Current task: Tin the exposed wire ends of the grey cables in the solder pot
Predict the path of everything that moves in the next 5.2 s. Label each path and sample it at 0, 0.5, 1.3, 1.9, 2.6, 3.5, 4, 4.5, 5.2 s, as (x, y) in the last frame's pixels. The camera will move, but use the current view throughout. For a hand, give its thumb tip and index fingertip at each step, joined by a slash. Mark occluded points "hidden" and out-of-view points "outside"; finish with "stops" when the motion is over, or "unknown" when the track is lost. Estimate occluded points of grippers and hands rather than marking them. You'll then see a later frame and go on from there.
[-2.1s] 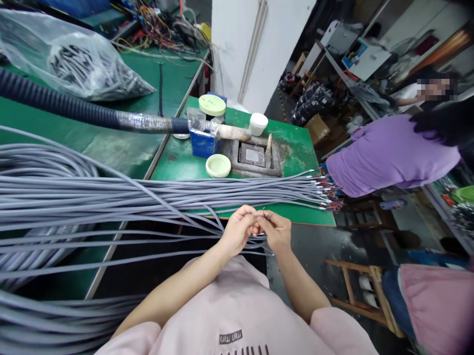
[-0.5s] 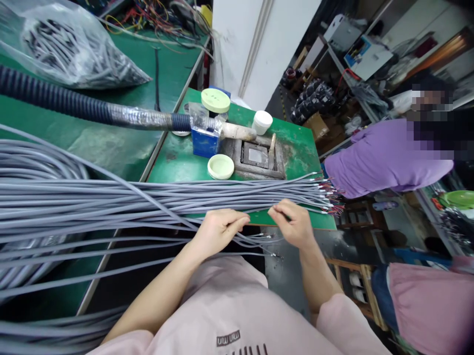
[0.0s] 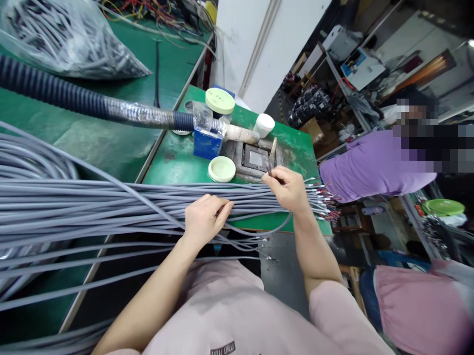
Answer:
grey cable with exposed wire ends: (273, 231) (265, 216) (259, 219) (270, 215) (273, 210) (276, 207) (297, 246) (275, 277) (277, 269)
left hand: (231, 204)/(229, 206) (230, 203)/(228, 205) (229, 203)/(228, 207) (229, 203)/(228, 205) (230, 202)/(228, 205) (229, 201)/(228, 204) (237, 206)/(235, 211) (274, 226)/(270, 223) (274, 231)/(270, 237)
right hand: (264, 175)/(274, 189) (241, 155)/(251, 165) (225, 163)/(229, 167) (249, 153)/(253, 160) (263, 154)/(265, 158) (263, 156)/(265, 160) (294, 194)/(296, 203) (272, 221)/(271, 232) (276, 241)/(267, 250)

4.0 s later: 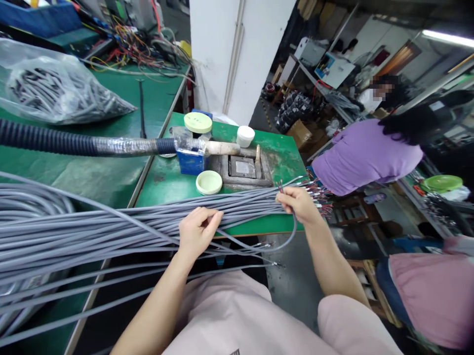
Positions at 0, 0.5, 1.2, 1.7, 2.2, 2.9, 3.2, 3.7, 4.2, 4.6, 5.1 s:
grey cable with exposed wire ends: (285, 244) (267, 278) (267, 269) (260, 282) (257, 286) (257, 294) (256, 296) (257, 296) (263, 298) (285, 281) (279, 196)
left hand: (223, 215)/(223, 219) (260, 227)/(258, 226) (258, 232)/(259, 239) (267, 235)/(266, 241) (271, 243)/(266, 245) (273, 248)/(269, 252) (269, 242)/(266, 247) (264, 244)/(266, 246) (246, 235)/(251, 237) (239, 228)/(245, 226) (207, 215)/(210, 212)
right hand: (275, 195)/(280, 203) (258, 224)/(260, 234) (263, 241)/(258, 252) (272, 227)/(270, 230) (266, 219)/(262, 225) (265, 227)/(267, 232) (274, 215)/(279, 221) (260, 228)/(258, 225) (261, 228)/(257, 223) (262, 237)/(254, 227) (238, 160)/(232, 162)

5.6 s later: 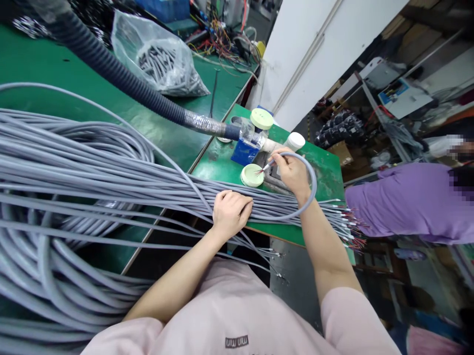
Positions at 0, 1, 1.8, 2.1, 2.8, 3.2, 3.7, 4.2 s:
grey cable with exposed wire ends: (311, 198) (323, 193) (309, 185) (336, 229) (289, 277) (294, 289) (300, 299) (297, 306)
left hand: (251, 203)/(254, 201) (250, 203)/(253, 201) (251, 203)/(254, 200) (255, 205)/(256, 205) (291, 236)/(288, 247) (296, 241)/(292, 251) (300, 246)/(293, 258) (300, 253)/(294, 263)
right hand: (275, 154)/(271, 157) (299, 151)/(295, 154) (302, 157)/(299, 159) (317, 178)/(309, 174) (284, 273)/(275, 273) (292, 282)/(280, 281) (302, 276)/(297, 270) (288, 274)/(275, 284)

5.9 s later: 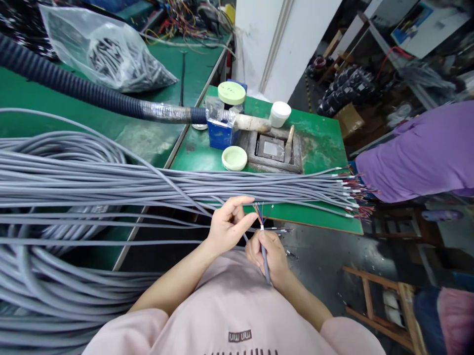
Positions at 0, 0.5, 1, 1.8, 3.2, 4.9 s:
grey cable with exposed wire ends: (267, 271) (265, 270) (265, 268) (280, 248) (293, 205) hidden
left hand: (254, 216)/(253, 201) (252, 212)/(256, 203) (250, 212)/(253, 211) (248, 209)/(249, 210) (233, 191)/(235, 190) (255, 201)/(256, 197)
right hand: (260, 232)/(256, 255) (257, 230)/(252, 252) (256, 228)/(251, 249) (262, 201)/(263, 206) (270, 143)/(276, 152) (303, 254)/(307, 269)

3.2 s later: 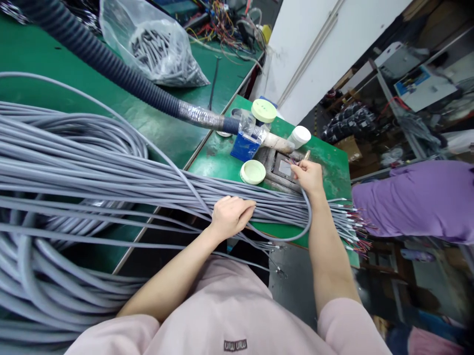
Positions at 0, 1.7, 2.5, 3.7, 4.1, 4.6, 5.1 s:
grey cable with exposed wire ends: hidden hidden (285, 260) (273, 257) (271, 255) (280, 276) (281, 267)
left hand: (252, 207)/(255, 206) (271, 221)/(272, 216) (290, 245)/(288, 240) (278, 229)/(275, 220) (275, 222)/(270, 223) (278, 242)/(284, 244) (283, 234)/(277, 234)
right hand: (291, 166)/(296, 175) (301, 279)/(303, 295) (282, 259)/(271, 255) (265, 253)/(263, 264) (264, 250)/(261, 260) (286, 238)/(269, 245) (280, 233)/(276, 233)

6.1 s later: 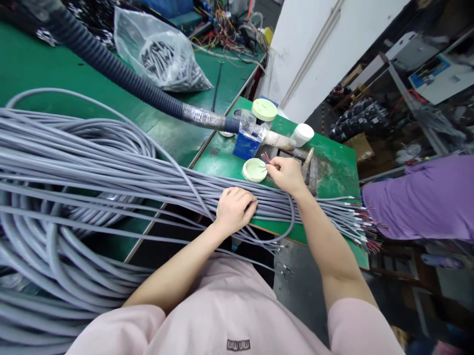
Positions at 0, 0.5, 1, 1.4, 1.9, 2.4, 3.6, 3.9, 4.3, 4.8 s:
grey cable with exposed wire ends: (288, 231) (287, 226) (299, 223) (297, 221) (297, 221) (301, 225) (279, 258) (276, 259) (279, 269) (274, 265)
left hand: (256, 201)/(256, 203) (255, 202)/(256, 203) (255, 202)/(256, 203) (256, 202)/(256, 202) (256, 202)/(256, 202) (256, 202)/(256, 203) (281, 225)/(284, 222) (280, 225)/(282, 226) (287, 239)/(282, 242) (274, 221)/(272, 223)
right hand: (269, 166)/(269, 173) (261, 166)/(261, 170) (298, 163)/(297, 169) (298, 164)/(297, 166) (298, 165)/(296, 167) (300, 166)/(300, 174) (283, 224)/(280, 209) (278, 228)/(276, 212) (281, 219)/(282, 224) (287, 215)/(282, 208)

